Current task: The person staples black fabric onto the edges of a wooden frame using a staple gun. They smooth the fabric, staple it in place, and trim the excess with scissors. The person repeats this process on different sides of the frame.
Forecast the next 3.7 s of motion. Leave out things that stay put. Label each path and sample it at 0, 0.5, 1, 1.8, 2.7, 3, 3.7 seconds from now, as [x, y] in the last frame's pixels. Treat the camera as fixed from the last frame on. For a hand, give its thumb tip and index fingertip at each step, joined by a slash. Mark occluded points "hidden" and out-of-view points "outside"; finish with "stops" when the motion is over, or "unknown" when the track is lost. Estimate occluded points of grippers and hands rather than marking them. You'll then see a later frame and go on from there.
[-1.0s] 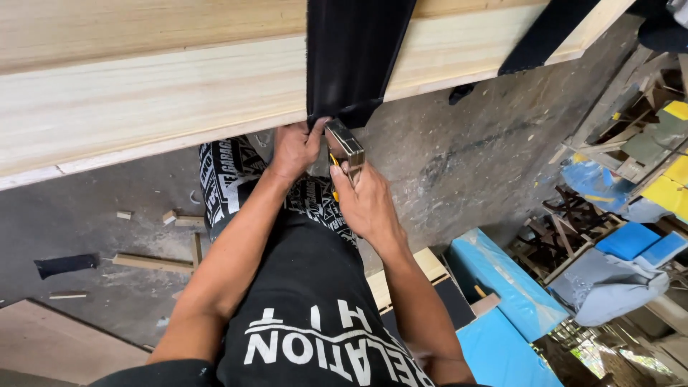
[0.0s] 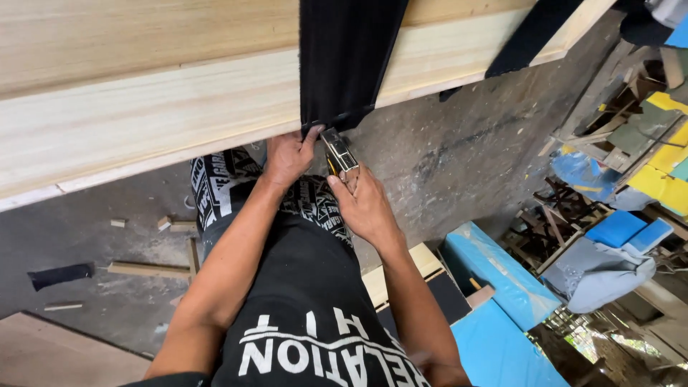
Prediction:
metal staple gun with yellow trim: [340, 154] [341, 141] [358, 178] [407, 122] [372, 142] [368, 140] [376, 144]
wide black fabric strip: [346, 65] [348, 69] [343, 62] [335, 69] [332, 70] [332, 70] [339, 67]
left hand: [319, 120]/[311, 132] [320, 126]/[312, 138] [318, 122]/[301, 153] [352, 120]/[348, 111] [344, 117]/[339, 112] [339, 120]/[340, 117] [348, 117]/[342, 106]
right hand: [332, 178]/[344, 181] [331, 159]/[341, 165] [349, 199]/[359, 202] [397, 139]/[400, 157] [366, 159]/[366, 159] [362, 158]/[365, 155] [370, 168]/[378, 173]

